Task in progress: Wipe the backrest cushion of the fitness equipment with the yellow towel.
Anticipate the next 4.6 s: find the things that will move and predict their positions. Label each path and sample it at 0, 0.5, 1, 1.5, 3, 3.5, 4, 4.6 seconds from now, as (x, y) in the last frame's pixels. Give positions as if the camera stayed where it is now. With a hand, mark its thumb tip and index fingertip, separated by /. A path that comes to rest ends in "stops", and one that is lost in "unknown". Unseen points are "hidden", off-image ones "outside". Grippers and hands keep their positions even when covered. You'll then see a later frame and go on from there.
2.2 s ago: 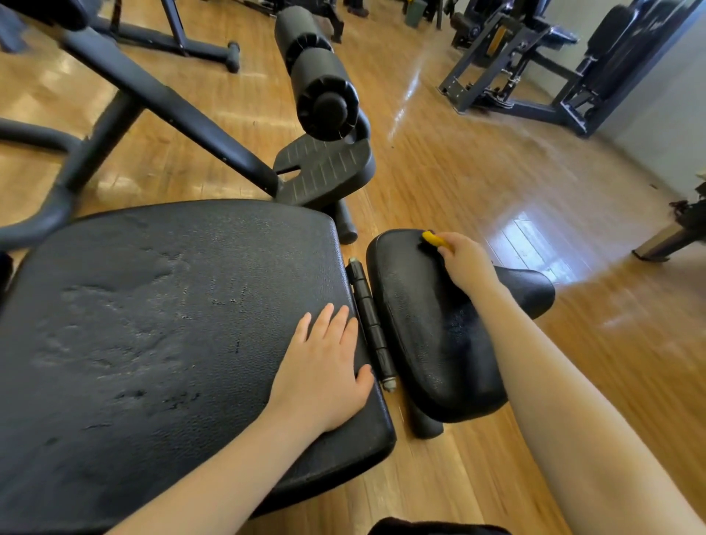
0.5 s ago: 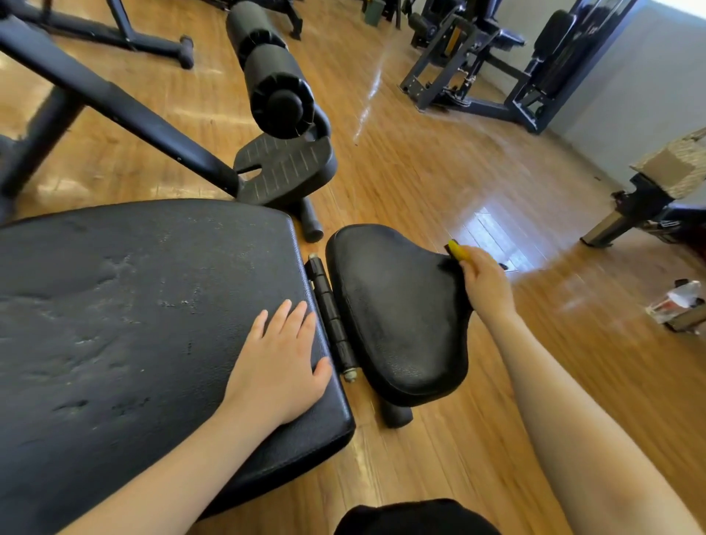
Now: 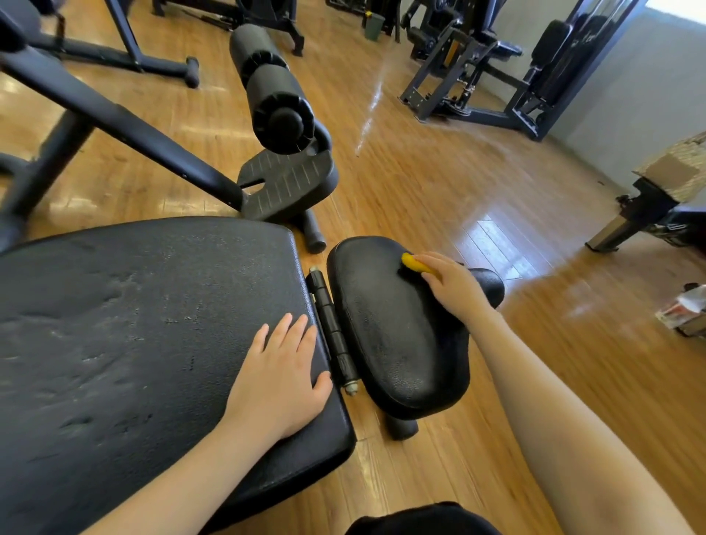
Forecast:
yellow towel with black trim: (416, 264) (457, 294) (453, 348) (411, 396) (417, 396) (472, 353) (430, 405) (494, 355)
left hand: (330, 367)/(317, 311) (331, 360)/(315, 310) (334, 363)/(321, 316) (379, 371)/(391, 335) (404, 356)/(409, 319) (403, 359)/(408, 317) (402, 359)/(411, 318) (448, 349)/(431, 301)
right hand: (424, 272)/(412, 257) (461, 304)/(457, 284) (457, 357)/(449, 335) (419, 405)/(414, 382) (417, 406)/(427, 386) (472, 357)/(472, 340) (430, 417)/(446, 395) (509, 356)/(512, 341)

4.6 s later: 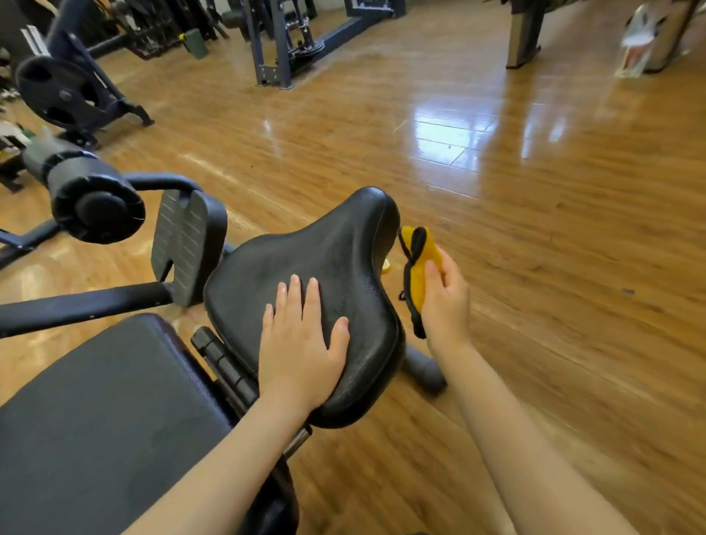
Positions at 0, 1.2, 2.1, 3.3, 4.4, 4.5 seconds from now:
yellow towel with black trim: (417, 270) (408, 210) (370, 186) (326, 199) (311, 216) (284, 228)
left hand: (342, 315)/(310, 272) (341, 315)/(310, 277) (340, 315)/(310, 274) (335, 314)/(305, 271) (266, 344)/(245, 289) (270, 344)/(244, 288)
right hand: (429, 260)/(427, 240) (397, 205)/(395, 206) (354, 177)/(351, 188) (324, 198)/(337, 202) (306, 217)/(326, 219) (282, 225)/(302, 229)

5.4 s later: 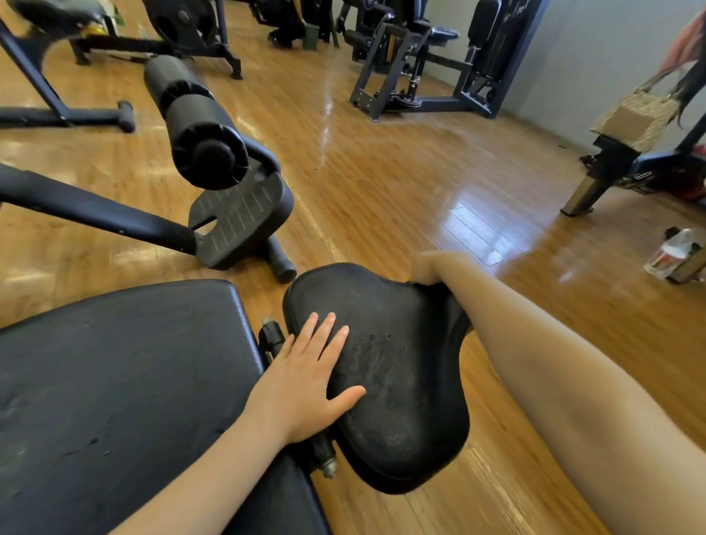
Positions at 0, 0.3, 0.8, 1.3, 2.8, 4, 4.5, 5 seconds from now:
yellow towel with black trim: (376, 266) (375, 265) (345, 253) (315, 255) (352, 281) (382, 360) (375, 401) outside
left hand: (363, 384)/(345, 317) (364, 384)/(346, 315) (365, 381)/(346, 315) (345, 368)/(337, 316) (241, 372)/(230, 320) (243, 374)/(231, 324) (163, 473)/(168, 409) outside
right hand: (412, 280)/(422, 287) (374, 262)/(389, 277) (350, 248)/(354, 256) (306, 258)/(317, 263) (354, 285)/(350, 282) (378, 374)/(376, 346) (370, 422)/(370, 393) outside

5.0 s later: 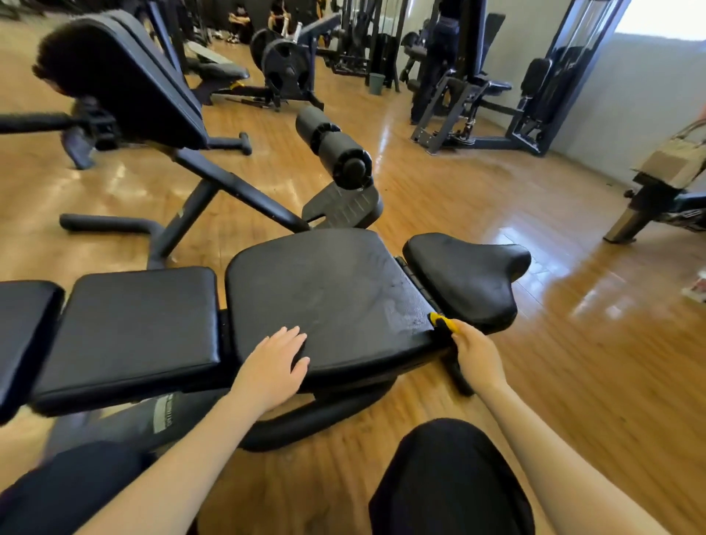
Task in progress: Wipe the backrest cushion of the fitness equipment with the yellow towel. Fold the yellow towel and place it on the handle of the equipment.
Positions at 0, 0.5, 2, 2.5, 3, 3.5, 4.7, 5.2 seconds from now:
yellow towel with black trim: (443, 324) (419, 316) outside outside outside outside outside outside
left hand: (309, 351)/(307, 324) (276, 349)/(277, 331) unknown
right hand: (456, 333)/(446, 320) (431, 321)/(414, 310) outside outside outside outside outside outside

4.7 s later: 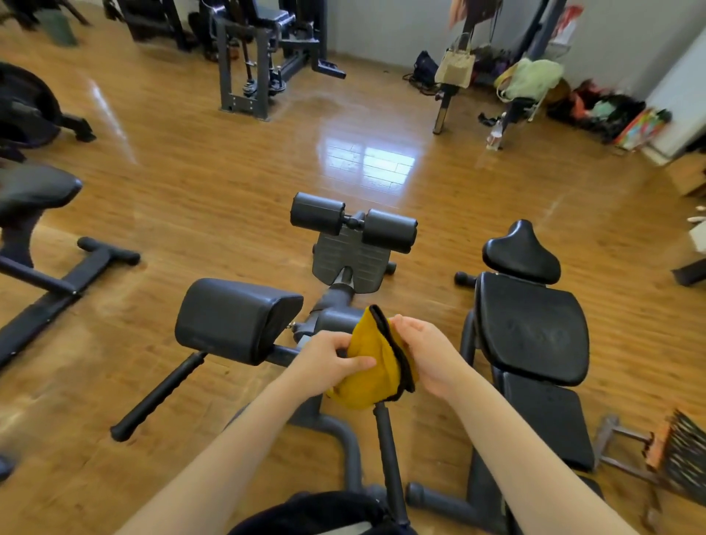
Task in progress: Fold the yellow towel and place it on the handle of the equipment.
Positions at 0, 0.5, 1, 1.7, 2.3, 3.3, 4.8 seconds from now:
yellow towel with black trim: (371, 360) (374, 361) (379, 337) (389, 301) (394, 316) (392, 355) (392, 475)
left hand: (377, 357)/(377, 355) (363, 366)/(360, 369) (343, 350)/(339, 337) (320, 265)/(331, 262) (377, 296)/(386, 296) (403, 316)/(409, 309) (371, 473)/(374, 471)
right hand: (389, 316)/(369, 325) (406, 330)/(394, 325) (438, 313)/(427, 304) (458, 277)/(451, 281) (404, 299)/(394, 284) (402, 328)/(395, 295) (411, 463)/(411, 451)

